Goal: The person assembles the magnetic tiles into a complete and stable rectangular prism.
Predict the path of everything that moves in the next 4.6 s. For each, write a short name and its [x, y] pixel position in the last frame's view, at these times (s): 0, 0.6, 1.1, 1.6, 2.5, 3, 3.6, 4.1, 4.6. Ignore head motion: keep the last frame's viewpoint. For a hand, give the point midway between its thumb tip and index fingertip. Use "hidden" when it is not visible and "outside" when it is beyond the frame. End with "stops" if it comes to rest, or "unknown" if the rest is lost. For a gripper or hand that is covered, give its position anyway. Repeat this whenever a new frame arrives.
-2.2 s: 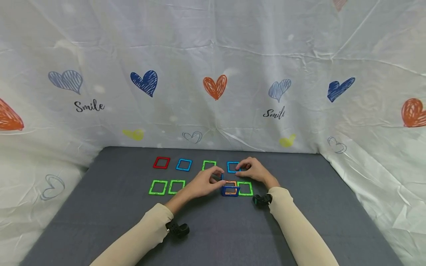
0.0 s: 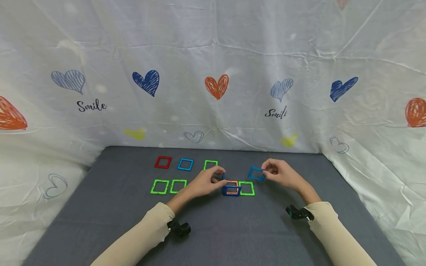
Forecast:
blue square magnetic tile: [257, 174] [260, 184] [259, 190] [256, 194] [249, 193] stops
right hand: [262, 172] [264, 183] [264, 189] [261, 192] [254, 191] stops

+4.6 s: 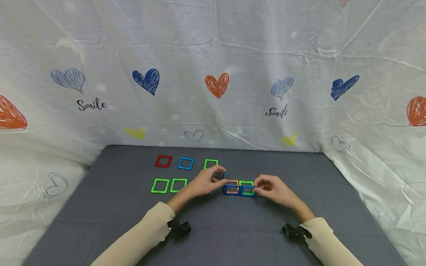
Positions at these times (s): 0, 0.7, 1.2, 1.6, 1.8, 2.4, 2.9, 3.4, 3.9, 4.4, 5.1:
blue square magnetic tile: [248, 191] [248, 192] [248, 193] [248, 193] [248, 193] [248, 193] [249, 193] [249, 193] [243, 195] [235, 197] [224, 194]
left hand: [225, 177] [225, 177] [225, 177] [226, 177] [226, 177] [224, 176] [218, 188] [220, 188] [220, 183] [221, 177] [220, 176]
right hand: [253, 189] [239, 188] [236, 188] [236, 189] [236, 189] [242, 182] [249, 179] [249, 185] [248, 191] [247, 196] [243, 196]

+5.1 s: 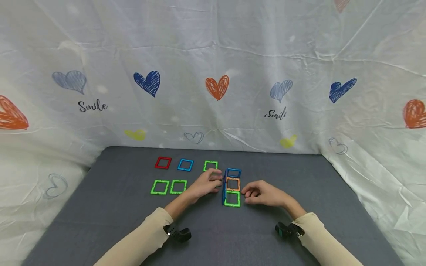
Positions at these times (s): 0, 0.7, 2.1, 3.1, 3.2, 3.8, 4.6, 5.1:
blue square magnetic tile: [224, 196] [224, 193] [222, 183] [227, 174] [227, 174] [227, 172] stops
multicolored magnetic tile assembly: [232, 189] [232, 189] [232, 189] [233, 183] [233, 183] [233, 181] stops
left hand: [220, 178] [224, 192] [215, 187] [218, 181] [218, 180] [219, 184] [190, 188] [178, 190]
right hand: [242, 197] [236, 176] [247, 193] [247, 197] [247, 196] [247, 193] stops

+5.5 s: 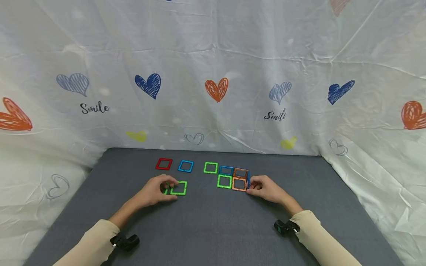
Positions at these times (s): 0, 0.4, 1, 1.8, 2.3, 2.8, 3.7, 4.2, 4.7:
green square magnetic tile: [178, 188] [178, 188] [179, 188] [180, 185] [181, 185] [185, 187] [193, 189] [198, 189] [210, 188]
left hand: [176, 192] [176, 194] [177, 194] [177, 192] [179, 189] [180, 184] [189, 186] [196, 186] [208, 184]

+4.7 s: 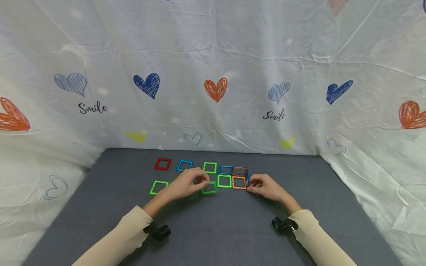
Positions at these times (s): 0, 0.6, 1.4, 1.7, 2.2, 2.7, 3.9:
green square magnetic tile: [209, 188] [222, 188] [236, 188] [237, 187] [239, 188] stops
left hand: [207, 184] [221, 184] [235, 185] [236, 185] [238, 184] [240, 185] [236, 185]

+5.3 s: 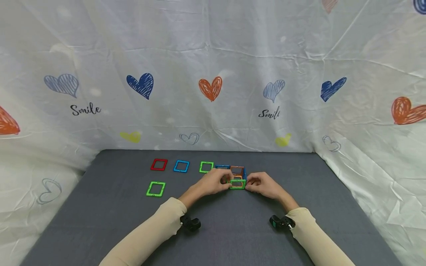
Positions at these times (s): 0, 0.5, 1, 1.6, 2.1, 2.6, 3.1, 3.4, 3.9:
left hand: [231, 185] [231, 185] [232, 185] [231, 185] [231, 185] [231, 185] [229, 186] [223, 184] [199, 187]

